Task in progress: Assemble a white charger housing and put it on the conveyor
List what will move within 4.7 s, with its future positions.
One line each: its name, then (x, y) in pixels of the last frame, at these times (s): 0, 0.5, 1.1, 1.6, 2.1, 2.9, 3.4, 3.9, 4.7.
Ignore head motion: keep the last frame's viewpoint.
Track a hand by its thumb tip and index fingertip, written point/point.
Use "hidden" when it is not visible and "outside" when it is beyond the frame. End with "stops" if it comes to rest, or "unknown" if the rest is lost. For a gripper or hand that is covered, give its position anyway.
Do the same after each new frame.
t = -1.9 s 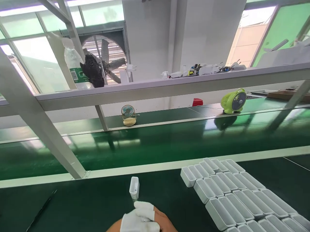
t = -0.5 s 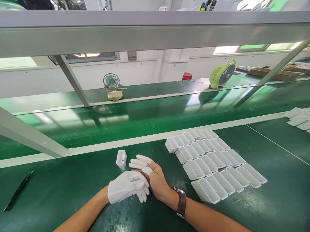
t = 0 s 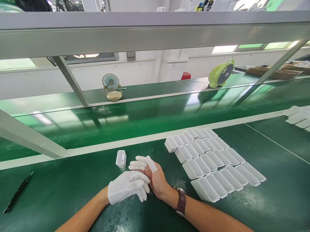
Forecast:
left hand: (145, 181)/(149, 184) (145, 182)/(142, 190) (143, 189)/(140, 197) (145, 184)/(143, 194) (145, 200)/(135, 197) (143, 202)/(141, 193) (143, 202)/(140, 197) unknown
right hand: (146, 155)/(137, 157) (132, 173)/(132, 159) (131, 176)/(128, 163) (136, 170)/(133, 171) (140, 175)/(139, 178) (130, 182)/(125, 171) (130, 183)/(125, 175) (131, 181)/(126, 176) (130, 179)/(126, 175)

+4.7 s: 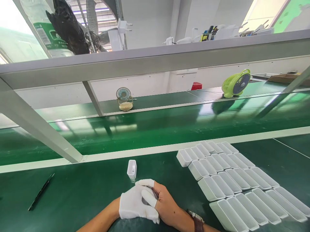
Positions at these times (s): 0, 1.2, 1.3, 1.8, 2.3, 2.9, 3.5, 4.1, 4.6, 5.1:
left hand: (159, 220)/(158, 216) (158, 218)/(159, 216) (158, 218)/(159, 216) (159, 220)/(158, 217) (159, 220)/(158, 216) (159, 219)/(158, 215) (159, 216)/(160, 210) (149, 190)/(149, 211) (151, 184)/(150, 218) (152, 185)/(151, 214)

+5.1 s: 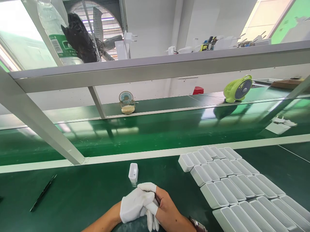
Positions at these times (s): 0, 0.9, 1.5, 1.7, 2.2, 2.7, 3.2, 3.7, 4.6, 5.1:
left hand: (154, 189)/(152, 220) (157, 231)/(146, 217) (158, 222)/(157, 222) (158, 219)/(159, 222) (158, 220)/(159, 222) (158, 224)/(155, 222) (161, 227)/(155, 214) (160, 225)/(154, 216) (161, 224)/(155, 217) (159, 222)/(155, 217)

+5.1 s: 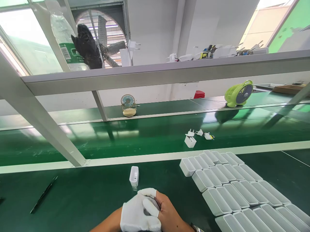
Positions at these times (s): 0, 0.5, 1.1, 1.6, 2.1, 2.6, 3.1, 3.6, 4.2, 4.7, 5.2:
white charger housing: (134, 176) (134, 176) (134, 176) (134, 176) (134, 176) (131, 177) (127, 183) (130, 192) (126, 201) (129, 205) (129, 207)
circuit board with wired white plug: (206, 135) (206, 135) (206, 135) (206, 135) (170, 138) (155, 175) (152, 226) (148, 224) (128, 204) (127, 206) (125, 206)
left hand: (160, 228)/(156, 223) (158, 210)/(158, 209) (158, 203)/(154, 210) (122, 189)/(122, 178) (132, 187)/(131, 160) (132, 183)/(131, 167) (130, 191)/(128, 173) (133, 205)/(131, 184) (130, 208)/(128, 185) (131, 208)/(132, 189) (130, 208)/(132, 190)
right hand: (141, 202)/(138, 197) (142, 205)/(141, 186) (142, 202)/(140, 186) (156, 183)/(153, 162) (170, 142)/(171, 138) (168, 178)/(162, 175) (166, 218)/(155, 199) (163, 223)/(150, 205) (148, 209)/(134, 194) (147, 211)/(134, 196) (145, 212)/(131, 196)

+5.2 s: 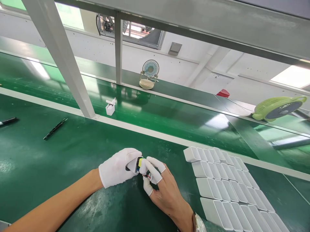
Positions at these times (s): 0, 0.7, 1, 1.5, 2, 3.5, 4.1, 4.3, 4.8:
white charger housing: (135, 165) (134, 165) (141, 165) (141, 162) (139, 163) (140, 160) (139, 159) (139, 159) (142, 159)
circuit board with wired white plug: (143, 166) (139, 168) (136, 175) (142, 154) (141, 157) (132, 157) (129, 157) (129, 157) (133, 157)
left hand: (135, 166)/(141, 154) (135, 166)/(142, 155) (135, 164)/(141, 160) (136, 156)/(140, 154) (137, 161)/(140, 154) (127, 160)/(137, 148) (131, 157)/(137, 149) (131, 159)/(137, 149) (130, 161)/(134, 143)
right hand: (150, 174)/(145, 160) (146, 173)/(141, 159) (146, 177)/(147, 161) (145, 171)/(139, 161) (143, 168)/(136, 159) (140, 166)/(139, 154) (139, 164)/(140, 156) (139, 165)/(141, 156) (144, 164)/(137, 155)

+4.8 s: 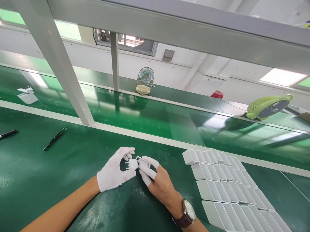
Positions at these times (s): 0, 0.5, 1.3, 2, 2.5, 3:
white charger housing: (141, 165) (147, 168) (138, 180) (139, 172) (121, 117) (117, 113)
circuit board with wired white plug: (133, 164) (156, 154) (135, 169) (139, 165) (118, 113) (113, 108)
left hand: (130, 168)/(134, 150) (133, 171)/(134, 146) (131, 158)/(136, 163) (137, 169)/(135, 160) (121, 117)/(119, 116) (140, 135)/(140, 129)
right hand: (144, 170)/(137, 162) (149, 162)/(146, 157) (142, 166)/(136, 166) (142, 175)/(136, 166) (134, 189)/(132, 183) (132, 188)/(132, 186)

